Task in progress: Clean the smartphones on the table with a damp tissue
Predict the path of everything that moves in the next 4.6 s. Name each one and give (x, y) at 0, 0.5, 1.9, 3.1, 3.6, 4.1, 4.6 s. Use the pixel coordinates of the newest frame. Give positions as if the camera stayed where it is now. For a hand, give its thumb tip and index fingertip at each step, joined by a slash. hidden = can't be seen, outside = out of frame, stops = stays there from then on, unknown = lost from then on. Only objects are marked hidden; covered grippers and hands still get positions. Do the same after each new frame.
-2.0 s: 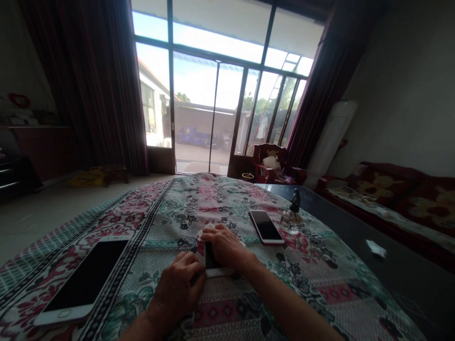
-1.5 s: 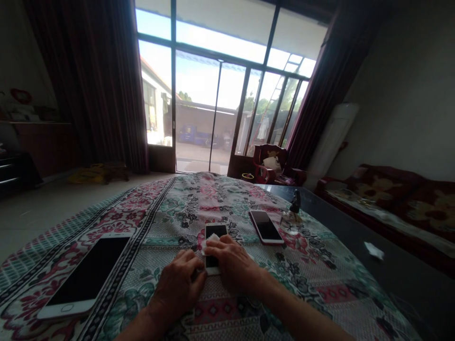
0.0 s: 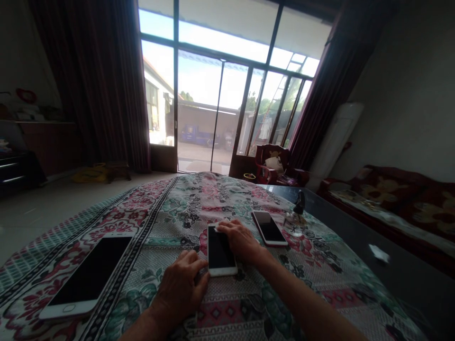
white damp tissue: (220, 226) (225, 253) (215, 260) (219, 251) (231, 252) (245, 251) (227, 249)
right hand: (227, 235)/(214, 232) (232, 271)/(217, 267) (214, 292)/(208, 286) (218, 271)/(210, 265) (234, 262)/(224, 258) (254, 260)/(240, 261) (240, 252)/(229, 249)

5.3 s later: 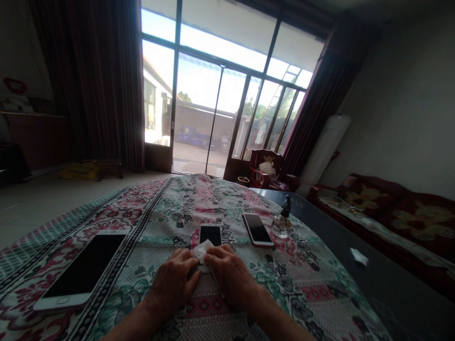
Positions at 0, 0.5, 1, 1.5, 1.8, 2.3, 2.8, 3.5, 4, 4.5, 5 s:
white damp tissue: (203, 250) (208, 224) (222, 234) (218, 230) (220, 230) (220, 230) (190, 244) (190, 245) (206, 239) (214, 231) (225, 236)
left hand: (197, 267)/(200, 268) (198, 266)/(201, 264) (179, 250)/(188, 241) (194, 263)/(187, 242) (192, 263)/(191, 242) (190, 266)/(188, 240) (191, 265)/(190, 241) (189, 264)/(189, 241) (188, 266)/(189, 241) (188, 262)/(187, 241) (188, 260)/(187, 237)
right hand: (210, 264)/(201, 265) (218, 229)/(210, 228) (230, 243)/(224, 235) (227, 237)/(218, 230) (223, 237)/(217, 235) (225, 233)/(221, 233) (190, 252)/(185, 246) (191, 255)/(187, 252) (208, 248)/(202, 243) (217, 238)/(211, 235) (230, 243)/(220, 239)

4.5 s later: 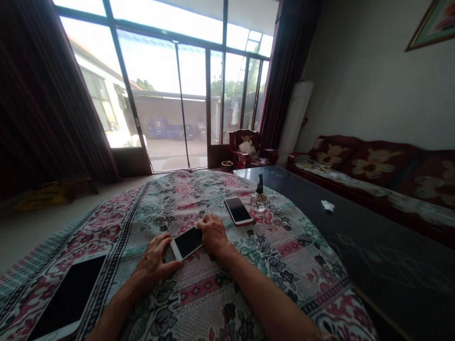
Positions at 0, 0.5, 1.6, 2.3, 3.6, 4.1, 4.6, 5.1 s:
small white smartphone: (191, 242) (195, 239) (193, 239) (193, 239) (193, 238) (196, 234) (194, 238) (197, 233)
white damp tissue: (198, 224) (209, 226) (213, 232) (206, 238) (205, 232) (180, 249) (210, 225) (180, 242)
right hand: (201, 230)/(196, 229) (214, 230)/(205, 229) (220, 238)/(211, 237) (212, 243)/(201, 243) (210, 240)/(202, 234) (181, 260)/(177, 257) (217, 229)/(208, 224) (181, 260)/(175, 253)

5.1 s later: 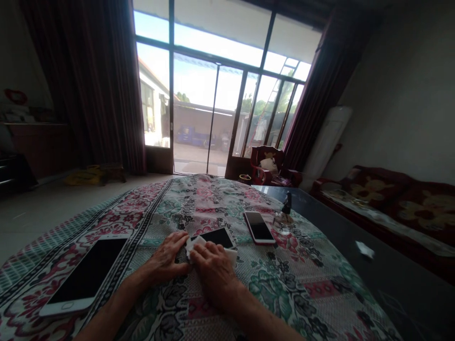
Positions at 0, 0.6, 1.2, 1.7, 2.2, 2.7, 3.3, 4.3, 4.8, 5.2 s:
white damp tissue: (195, 245) (214, 233) (213, 238) (210, 232) (193, 243) (195, 241) (199, 250) (197, 251) (191, 242) (194, 255)
right hand: (194, 265)/(188, 256) (214, 248)/(209, 238) (217, 247)/(209, 245) (211, 243)/(204, 237) (195, 258)/(185, 252) (202, 258)/(191, 251) (204, 267)/(192, 264) (204, 266)/(194, 268) (200, 252)/(189, 245) (206, 264)/(194, 267)

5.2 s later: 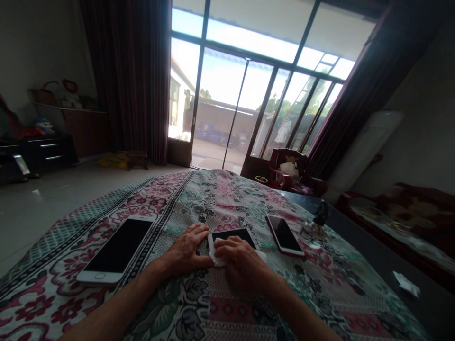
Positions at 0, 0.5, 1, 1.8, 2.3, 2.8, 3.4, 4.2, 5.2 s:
white damp tissue: (217, 252) (231, 233) (223, 232) (221, 257) (228, 235) (235, 233) (220, 245) (219, 254) (244, 255)
right hand: (229, 264)/(216, 264) (239, 235)/(231, 233) (227, 240)/(218, 237) (237, 264)/(222, 274) (231, 248)/(222, 240) (238, 242)/(229, 237) (222, 260)/(215, 262) (223, 263)/(217, 258) (249, 243)/(242, 238)

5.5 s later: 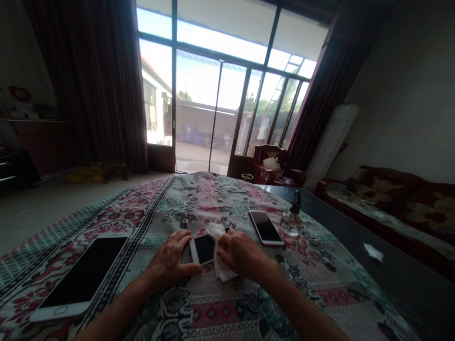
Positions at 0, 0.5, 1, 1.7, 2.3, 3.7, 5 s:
white damp tissue: (221, 254) (223, 251) (219, 259) (212, 257) (225, 235) (216, 237) (237, 264)
right hand: (223, 250)/(221, 251) (235, 254)/(220, 252) (223, 250)/(222, 254) (220, 258)/(211, 260) (227, 238)/(226, 244) (212, 250)/(207, 242) (205, 249)/(202, 244)

